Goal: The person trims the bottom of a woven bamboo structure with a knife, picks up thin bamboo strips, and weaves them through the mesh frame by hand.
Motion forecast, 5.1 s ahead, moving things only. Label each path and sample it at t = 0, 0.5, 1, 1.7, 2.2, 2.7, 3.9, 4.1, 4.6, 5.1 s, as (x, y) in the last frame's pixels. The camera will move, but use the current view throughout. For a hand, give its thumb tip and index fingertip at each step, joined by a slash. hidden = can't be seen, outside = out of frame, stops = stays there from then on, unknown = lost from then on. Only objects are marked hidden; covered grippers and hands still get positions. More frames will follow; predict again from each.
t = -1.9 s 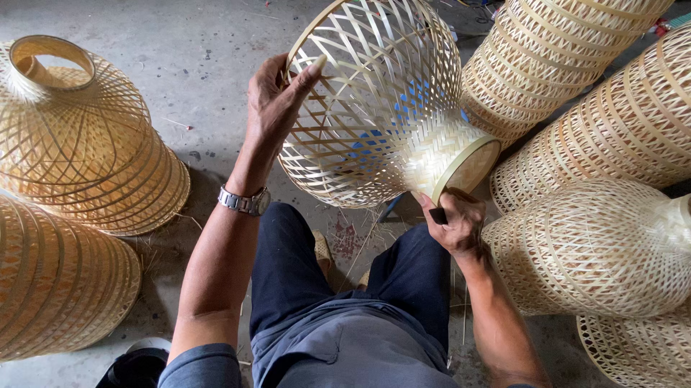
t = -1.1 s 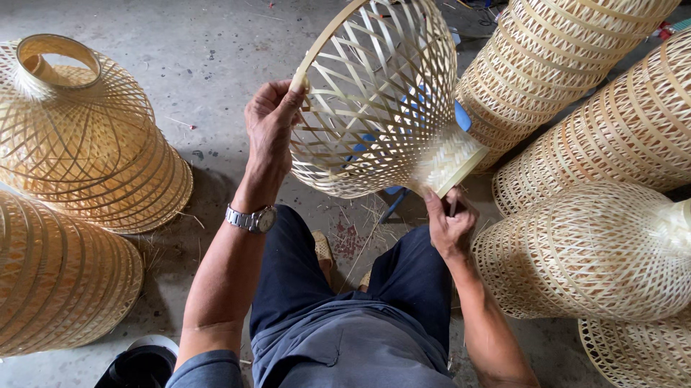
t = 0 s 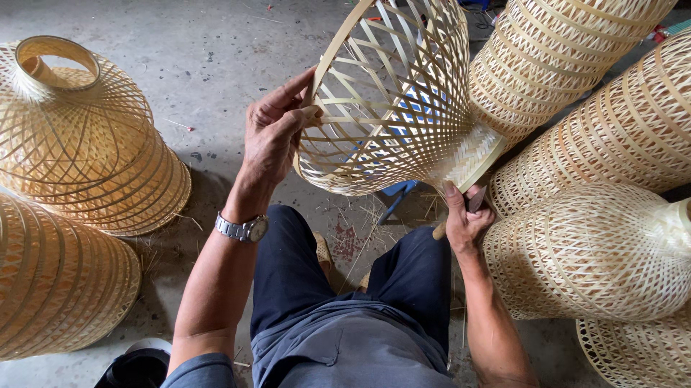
woven bamboo lampshade: (394, 102) (396, 102) (394, 104) (374, 101) (358, 95) (329, 98) (296, 99) (308, 100) (319, 99) (310, 115)
knife with wooden handle: (461, 212) (462, 213) (456, 213) (434, 260) (401, 261) (408, 195) (418, 160) stops
thin bamboo strip: hidden hidden hidden hidden (440, 173) (440, 173) (440, 173) (440, 173) (447, 131) (421, 94)
left hand: (310, 112)/(312, 73) (310, 107)/(312, 84) (325, 112)/(313, 95) (297, 109)/(305, 103) (286, 107)/(291, 102) (265, 121)/(268, 118) (236, 169)/(236, 164) (242, 172)/(243, 166) (253, 166)/(254, 163) (262, 167)/(261, 162)
right hand: (449, 185)/(454, 196) (447, 187)/(450, 199) (444, 191)/(447, 206) (441, 216)/(434, 222) (380, 260)/(371, 255) (389, 207)/(388, 205) (420, 155)/(419, 160) (429, 154)/(429, 150) (424, 143)/(428, 146) (411, 127)/(411, 130)

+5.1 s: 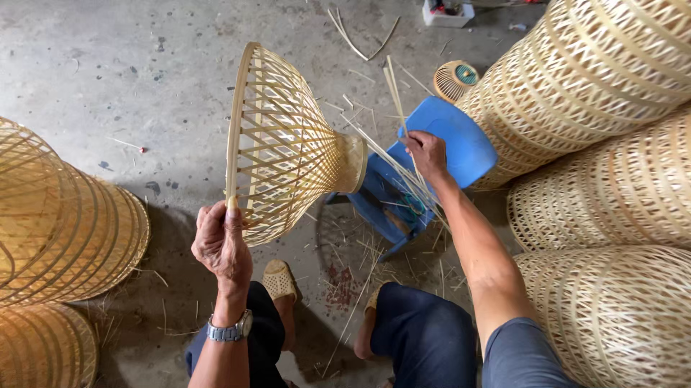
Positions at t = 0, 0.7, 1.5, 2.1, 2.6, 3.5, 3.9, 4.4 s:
woven bamboo lampshade: (288, 145) (327, 165) (380, 121) (327, 99) (343, 96) (350, 108) (347, 116) (346, 129)
thin bamboo strip: (408, 140) (405, 98) (411, 74) (318, 95) (282, 100) hidden (440, 342) hidden
left hand: (235, 206)/(234, 200) (262, 203)/(264, 196) (313, 108)/(327, 106) (243, 100)/(259, 97) (270, 110)/(279, 104) (254, 106)/(258, 89) (242, 99)/(250, 84) (245, 100)/(252, 86)
right hand: (407, 140)/(408, 143) (404, 117)/(399, 116) (399, 120)/(401, 123) (462, 72)/(461, 80) (318, 123)/(315, 112) (446, 118)/(449, 117) (467, 215)/(464, 210) (448, 210)/(445, 207)

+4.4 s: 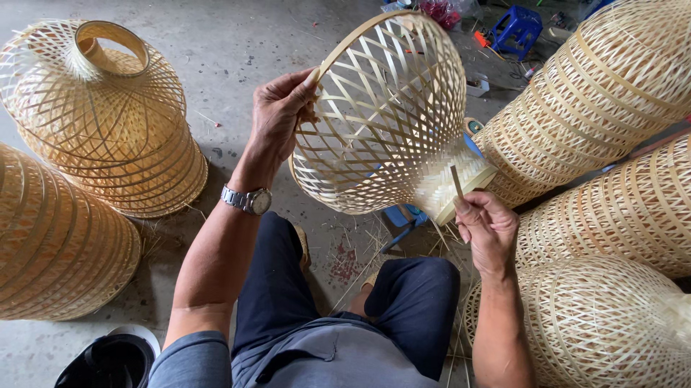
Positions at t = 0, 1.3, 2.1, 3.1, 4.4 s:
woven bamboo lampshade: (387, 121) (403, 136) (411, 123) (408, 130) (399, 150)
thin bamboo strip: (461, 196) (496, 132) (526, 129) (528, 132) (486, 117)
left hand: (312, 78)/(318, 70) (320, 84)/(331, 75) (316, 141)/(332, 132) (323, 107)/(328, 85) (316, 109)/(327, 104)
right hand: (461, 206)/(459, 203) (495, 137)/(493, 143) (529, 111)/(522, 121) (525, 118)/(526, 124) (482, 119)/(487, 125)

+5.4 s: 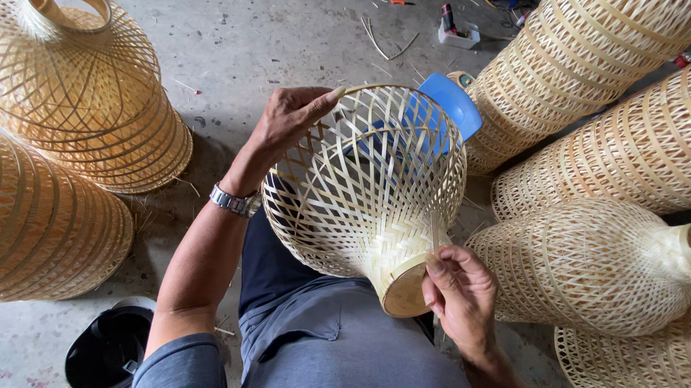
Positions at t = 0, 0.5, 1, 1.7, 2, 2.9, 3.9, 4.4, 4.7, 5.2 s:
woven bamboo lampshade: (369, 194) (367, 202) (362, 206) (362, 202) stops
thin bamboo strip: (436, 248) (439, 300) (414, 207) (400, 209) (380, 207) (378, 222) (395, 206) (394, 207) (398, 219) (400, 226)
left hand: (335, 97)/(337, 93) (343, 149)/(317, 99) (345, 161)/(314, 109) (343, 165)/(315, 104) (343, 168)/(316, 108) (345, 184)/(313, 109) (343, 183)/(318, 108) (347, 185)/(316, 108) stops
right hand: (436, 268)/(431, 261) (448, 313)/(438, 303) (419, 223)/(414, 202) (393, 202)/(401, 190) (368, 217)/(369, 205) (374, 232)/(374, 211) (399, 211)/(401, 205) (399, 214)/(395, 218) (404, 222)/(403, 225) (405, 230)/(404, 237)

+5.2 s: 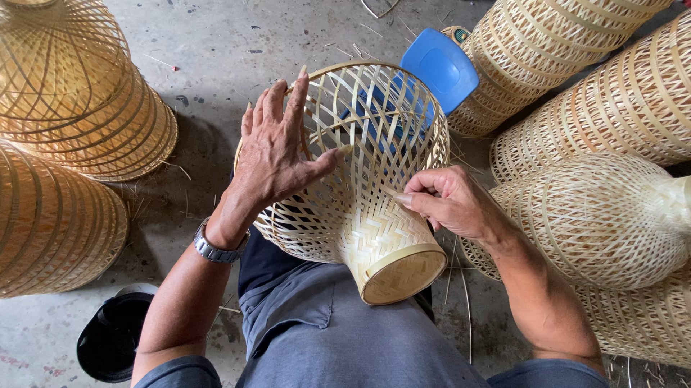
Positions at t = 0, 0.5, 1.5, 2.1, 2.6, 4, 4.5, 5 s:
left hand: (339, 158)/(301, 73) (339, 159)/(301, 68) (335, 158)/(310, 76) (356, 163)/(323, 79) (354, 167)/(326, 80) (354, 183)/(332, 88) stops
right hand: (403, 198)/(403, 206) (399, 199)/(401, 211) (407, 205)/(414, 209) (401, 196)/(408, 201) (392, 188)/(399, 193) (401, 205)/(404, 204) stops

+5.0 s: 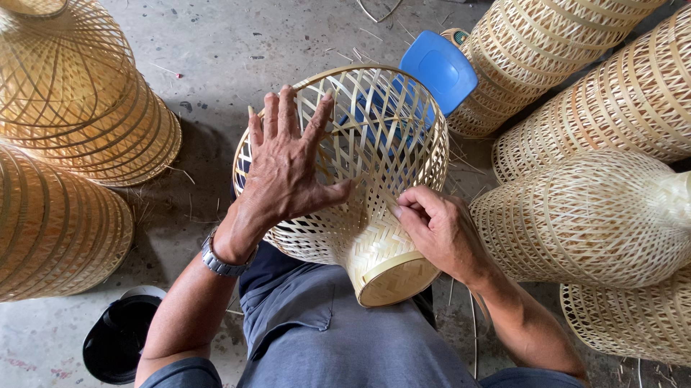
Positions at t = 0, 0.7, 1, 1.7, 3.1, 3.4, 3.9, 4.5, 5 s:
thin bamboo strip: (393, 204) (389, 201) (394, 203) (377, 196) (372, 198) (367, 198) (369, 197) (368, 195) (391, 206)
left hand: (350, 189)/(326, 95) (351, 182)/(327, 95) (347, 181)/(326, 93) (344, 182)/(324, 92) (367, 184)/(355, 151) (359, 196)/(352, 169) (355, 200)/(356, 175) (351, 201)/(362, 175) (367, 179)/(326, 98)
right hand: (399, 209)/(402, 207) (393, 206)/(395, 201) (399, 211)/(404, 207) (367, 224)/(369, 179) (378, 220)/(372, 196) (377, 221)/(377, 199) (385, 218)/(366, 184) (385, 216)/(365, 183) (400, 213)/(414, 208)

